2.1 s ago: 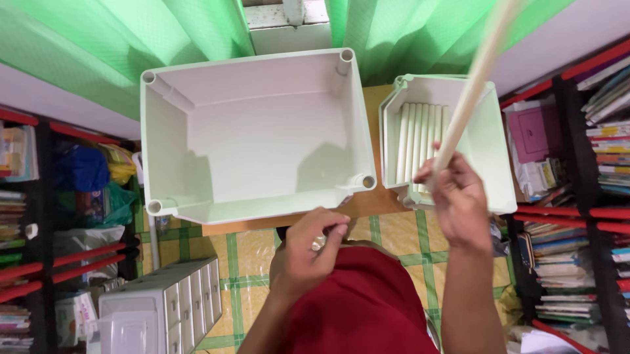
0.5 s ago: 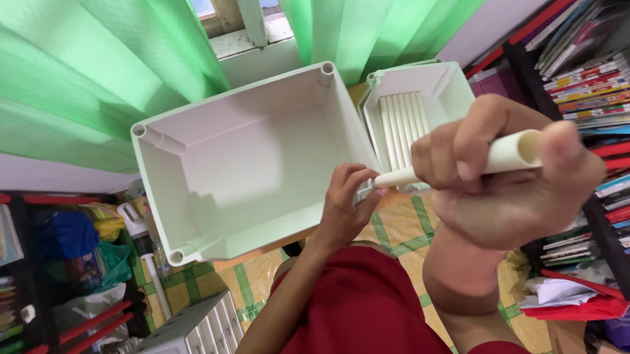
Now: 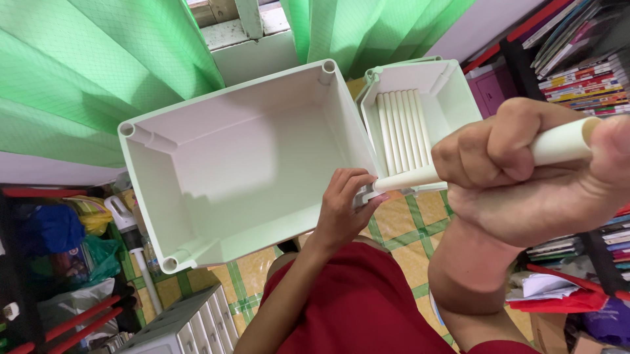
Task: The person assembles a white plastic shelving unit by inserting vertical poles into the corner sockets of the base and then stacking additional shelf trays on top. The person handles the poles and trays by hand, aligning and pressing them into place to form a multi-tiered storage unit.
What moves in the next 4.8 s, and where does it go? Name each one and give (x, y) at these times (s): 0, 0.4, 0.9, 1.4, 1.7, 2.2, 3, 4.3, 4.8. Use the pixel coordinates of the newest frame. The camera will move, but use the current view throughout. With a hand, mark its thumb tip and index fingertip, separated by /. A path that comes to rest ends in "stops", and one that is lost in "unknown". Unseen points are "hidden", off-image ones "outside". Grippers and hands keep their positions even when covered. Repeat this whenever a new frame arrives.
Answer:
white plastic shelf tray unit: (248, 165) (245, 165) (251, 166) (247, 167) (245, 169) (246, 170) (234, 171) (209, 173) (209, 184)
white plastic pole: (472, 165) (475, 176) (469, 172) (406, 172) (424, 178) (436, 183) (454, 191) (450, 185) (422, 201)
left hand: (386, 199)/(374, 179) (388, 199)/(374, 182) (387, 198)/(374, 179) (380, 187)/(373, 173) (397, 194)/(394, 168) (426, 204)/(418, 188) (414, 190)/(406, 196) (434, 179)/(409, 186) (399, 176)/(389, 191)
right hand: outside/(526, 186) (613, 159)/(528, 204) (593, 138)/(528, 183) (372, 159)/(361, 69) (366, 239)/(362, 120) (377, 289)/(382, 224) (510, 188)/(504, 215) (494, 170)/(482, 187) (383, 225)/(437, 218)

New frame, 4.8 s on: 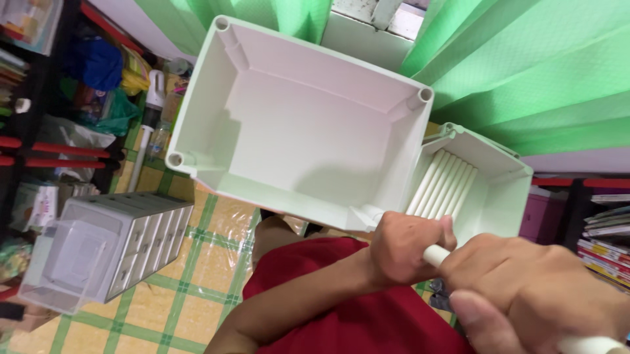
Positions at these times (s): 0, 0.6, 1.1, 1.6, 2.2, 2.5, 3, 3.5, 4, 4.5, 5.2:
white plastic shelf tray unit: (300, 128) (301, 137) (299, 136) (301, 135) (308, 131) (307, 134) (303, 135) (299, 135) (310, 141) (309, 128) (322, 129)
white plastic pole: (482, 285) (479, 269) (440, 263) (415, 221) (443, 189) (437, 199) (431, 188) (425, 169) (425, 178) (404, 192) (499, 154)
white plastic pole: (463, 195) (463, 195) (463, 195) (463, 195) (463, 195) (463, 195) (463, 195) (463, 195) (463, 195) (463, 195) (485, 204)
left hand: (458, 240)/(438, 246) (440, 250)/(437, 246) (438, 248)/(431, 247) (429, 294)/(489, 188) outside/(567, 315) outside/(557, 309) outside/(610, 293) (616, 242)/(560, 266) (587, 240)/(520, 261) (465, 218)/(421, 230) (465, 216)/(461, 180)
right hand: (452, 290)/(520, 327) (456, 250)/(443, 270) (439, 251)/(430, 265) (407, 211)/(401, 228) (404, 195)/(395, 176) (400, 199)/(387, 183) (384, 179)/(390, 171) (386, 186)/(392, 173) (371, 212)/(386, 182) (460, 195)/(474, 192) (478, 219)/(476, 225)

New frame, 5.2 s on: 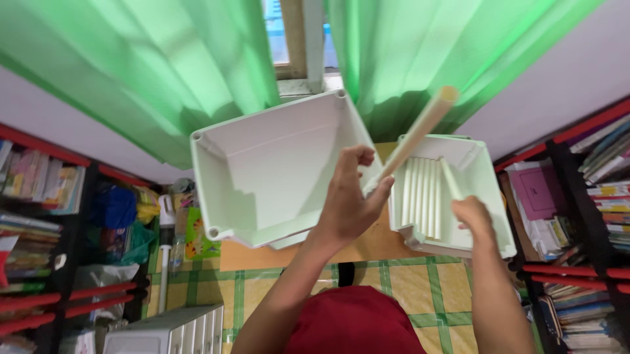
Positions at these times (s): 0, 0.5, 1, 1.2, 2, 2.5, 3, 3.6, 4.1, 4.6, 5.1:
white plastic shelf tray unit: (281, 169) (282, 164) (282, 164) (282, 164) (273, 164) (266, 156) (266, 153) (258, 147) (250, 150) (239, 148) (242, 144)
white plastic pole: (454, 189) (244, 265) outside outside outside (27, 189) (65, 175) (105, 173) (77, 177) (64, 172) (117, 181)
left hand: (388, 179)/(371, 155) (195, 214)/(195, 214) (135, 225)/(137, 229) (135, 219)/(141, 222) (117, 167)/(144, 193) (149, 161)/(146, 192) (147, 148)/(144, 176) (147, 143)/(150, 178) (131, 142)/(139, 178) (124, 136)/(129, 177) (128, 140)/(134, 184)
right hand: (454, 203)/(457, 210) (364, 223)/(364, 232) (175, 177)/(194, 206) (173, 182)/(193, 209) (198, 226)/(202, 197) (198, 226)/(204, 204) (212, 208)/(205, 196) (224, 191)/(209, 188) (170, 220)/(167, 192) (157, 214)/(159, 189) (197, 177)/(197, 180)

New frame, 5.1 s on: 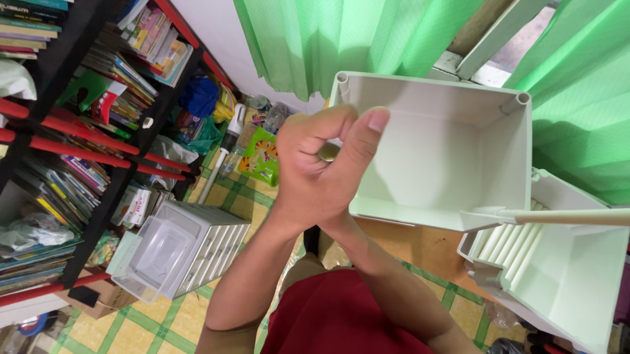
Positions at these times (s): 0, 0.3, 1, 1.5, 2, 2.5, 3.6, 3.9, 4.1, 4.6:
white plastic shelf tray unit: (431, 151) (431, 163) (450, 174) (467, 177) (453, 182) (419, 163) (419, 163) (431, 170) (438, 175) (438, 175)
white plastic pole: (328, 152) (318, 138) (339, 171) (372, 202) outside stops
white plastic pole: (525, 250) (525, 250) (525, 250) (525, 250) (525, 250) (525, 250) (525, 250) (537, 275) (554, 276) outside
left hand: (376, 122)/(343, 164) (363, 98)/(333, 145) (380, 151)/(347, 182) (378, 217)/(377, 196) (388, 126)/(408, 102) (336, 136)/(342, 118) (419, 254)/(409, 232) (451, 257)/(441, 232) (462, 274)/(455, 231) (521, 268)/(521, 247)
right hand: (346, 151)/(347, 155) (295, 166)/(301, 168) (305, 186)/(313, 181) (381, 234)/(405, 228) (470, 268)/(489, 264) (468, 237)/(508, 214) (538, 286)/(555, 285) (529, 299)/(537, 299) (552, 297)/(549, 304) outside/(612, 286)

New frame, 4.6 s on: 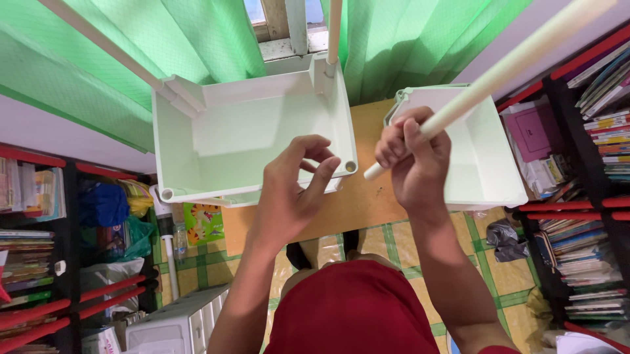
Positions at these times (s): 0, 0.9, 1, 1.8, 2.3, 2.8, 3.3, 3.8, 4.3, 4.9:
white plastic shelf tray unit: (254, 134) (251, 139) (250, 138) (258, 133) (254, 127) (259, 129) (249, 147) (262, 144) (257, 136) (278, 161)
white plastic pole: (482, 88) (399, 114) (400, 112) (414, 132) (414, 112) hidden hidden hidden hidden (412, 128)
left hand: (334, 161)/(325, 146) (415, 126)/(413, 101) (441, 111)/(426, 116) (471, 82)/(414, 138) (461, 68)/(414, 122) (450, 67)/(422, 138) (446, 35)/(436, 92) (421, 26)/(392, 93) (439, 66)/(397, 131) (461, 119)/(403, 150)
right hand: (413, 122)/(403, 129) (348, 149)/(346, 146) (343, 155)/(343, 149) (342, 177)/(345, 156) (356, 147)/(357, 130) (354, 131)/(355, 118) (353, 120)/(354, 111) (345, 107)/(347, 103) (360, 146)/(359, 149) (365, 138)/(359, 151)

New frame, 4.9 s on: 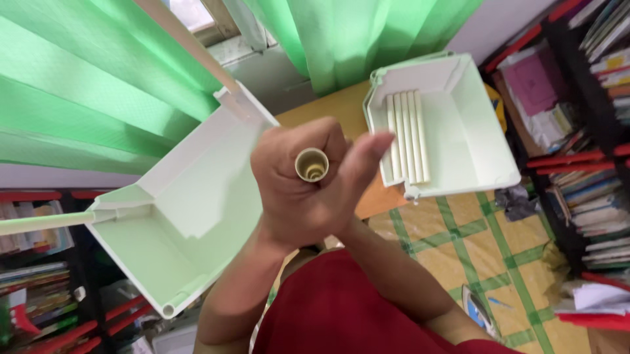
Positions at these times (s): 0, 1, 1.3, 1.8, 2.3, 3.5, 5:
white plastic shelf tray unit: (197, 202) (203, 201) (202, 195) (212, 183) (244, 164) (196, 234) (134, 190)
white plastic pole: (312, 167) (313, 145) (308, 173) stops
white plastic pole: (420, 138) (420, 138) (420, 138) (432, 127) (448, 177) outside outside
left hand: (382, 139)/(321, 183) (352, 124)/(325, 127) (284, 221)/(264, 198) (246, 234)/(241, 234) (270, 205)/(265, 207) (27, 316)/(36, 285) (113, 243)/(86, 282)
right hand: (311, 147)/(310, 159) (355, 135)/(359, 118) (418, 133)/(426, 127) (427, 130)/(435, 136) (448, 170)/(444, 163) (128, 231)/(143, 252) (128, 251)/(129, 230)

